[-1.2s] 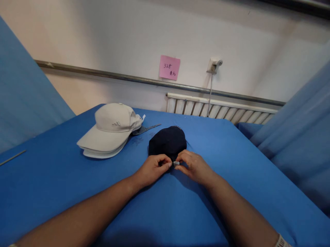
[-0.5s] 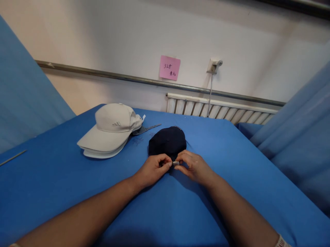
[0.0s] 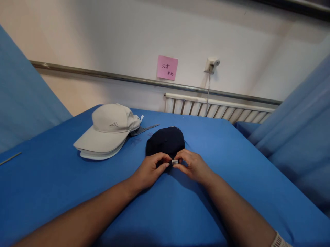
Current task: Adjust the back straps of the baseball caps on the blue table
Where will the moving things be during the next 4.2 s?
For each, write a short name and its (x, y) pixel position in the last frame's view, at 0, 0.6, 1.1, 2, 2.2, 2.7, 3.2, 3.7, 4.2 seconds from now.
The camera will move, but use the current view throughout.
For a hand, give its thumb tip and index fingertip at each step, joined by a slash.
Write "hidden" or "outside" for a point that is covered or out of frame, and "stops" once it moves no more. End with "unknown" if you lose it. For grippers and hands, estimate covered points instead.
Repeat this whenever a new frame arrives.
left hand: (169, 163)/(172, 162) (168, 163)/(171, 156) (170, 164)/(172, 160) (170, 167)/(172, 162) (171, 168)/(172, 163) (169, 164)/(169, 160) (167, 164)/(167, 160) (165, 161)/(164, 157) (167, 164)/(165, 161)
right hand: (175, 166)/(175, 163) (176, 164)/(175, 160) (173, 166)/(173, 162) (172, 168)/(172, 163) (171, 169)/(171, 161) (176, 155)/(178, 159) (179, 153)/(181, 159) (179, 152)/(179, 153) (181, 151)/(181, 153)

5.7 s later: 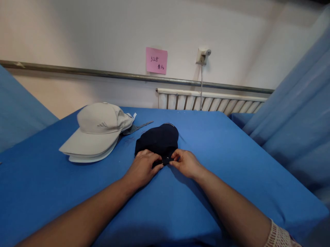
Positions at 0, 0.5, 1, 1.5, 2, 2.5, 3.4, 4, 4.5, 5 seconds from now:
left hand: (163, 166)/(164, 163) (162, 166)/(163, 164) (161, 163)/(161, 162) (160, 158)/(162, 155) (162, 156)/(161, 157) (163, 159)/(162, 159) (161, 157)/(160, 155) (159, 155)/(161, 151) (160, 156)/(161, 152) (160, 156)/(165, 152)
right hand: (170, 163)/(171, 161) (171, 159)/(174, 160) (163, 164)/(164, 168) (167, 158)/(169, 157) (164, 160)/(167, 157) (164, 156)/(167, 158) (165, 156)/(168, 157) (166, 157)/(167, 156) (172, 149)/(173, 146) (171, 149)/(174, 151)

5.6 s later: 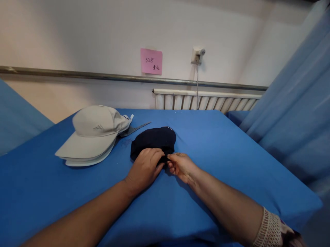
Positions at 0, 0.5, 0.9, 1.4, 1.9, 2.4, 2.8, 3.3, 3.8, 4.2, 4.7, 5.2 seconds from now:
left hand: (163, 163)/(164, 157) (163, 162)/(166, 162) (162, 159)/(164, 157) (162, 157)/(160, 158) (163, 158)/(161, 159) (163, 157)/(161, 160) (162, 156)/(160, 158) (163, 161)/(165, 158) stops
right hand: (166, 155)/(169, 157) (166, 154)/(173, 152) (169, 156)/(173, 151) (169, 154)/(173, 149) (168, 156)/(173, 152) stops

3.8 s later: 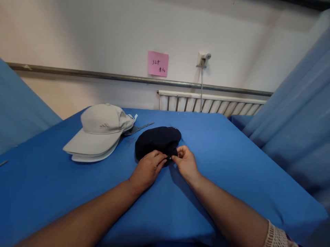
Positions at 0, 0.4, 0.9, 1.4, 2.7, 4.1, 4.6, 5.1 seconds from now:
left hand: (166, 160)/(169, 158) (165, 161)/(168, 159) (166, 160)/(166, 160) (165, 161)/(169, 161) (161, 159)/(169, 155) (162, 159)/(162, 156) stops
right hand: (172, 156)/(176, 153) (172, 157)/(176, 154) (171, 157)/(176, 154) (171, 157)/(175, 154) (171, 154)/(177, 153) (169, 156)/(171, 159) (169, 160)/(169, 163) (168, 163)/(167, 165)

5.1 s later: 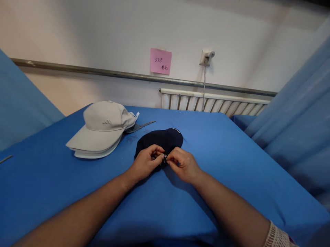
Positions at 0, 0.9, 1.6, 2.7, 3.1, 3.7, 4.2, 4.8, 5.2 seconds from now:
navy baseball cap: (159, 142) (161, 141) (159, 142) (163, 145) (163, 147) (164, 148) (162, 149) (164, 150) (164, 152)
left hand: (165, 156)/(164, 153) (165, 156)/(165, 152) (159, 160)/(163, 153) (151, 156)/(153, 157) (145, 159)/(147, 159) (150, 156)/(144, 159) (145, 147)/(146, 146) (150, 151)/(149, 148) unknown
right hand: (170, 161)/(168, 162) (173, 157)/(170, 154) (176, 161)/(172, 155) (172, 164)/(170, 161) (173, 172)/(172, 173) (165, 173)/(167, 172) (171, 159)/(173, 160) (175, 151)/(175, 155) (179, 149)/(182, 154)

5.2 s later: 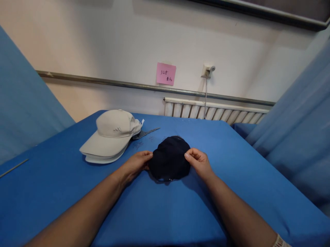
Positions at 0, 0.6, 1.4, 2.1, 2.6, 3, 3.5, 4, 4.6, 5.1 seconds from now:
navy baseball cap: (170, 158) (173, 160) (174, 163) (180, 164) (178, 166) (178, 165) (177, 156) (175, 155) (174, 165) (175, 165)
right hand: (185, 154)/(188, 160) (186, 156)/(185, 160) (187, 156)/(184, 152) (198, 151)/(199, 158) (191, 153)/(191, 156) (194, 160)/(189, 156) (188, 158)/(186, 156) (183, 155)/(183, 155) (188, 154)/(188, 157) (189, 150)/(188, 152)

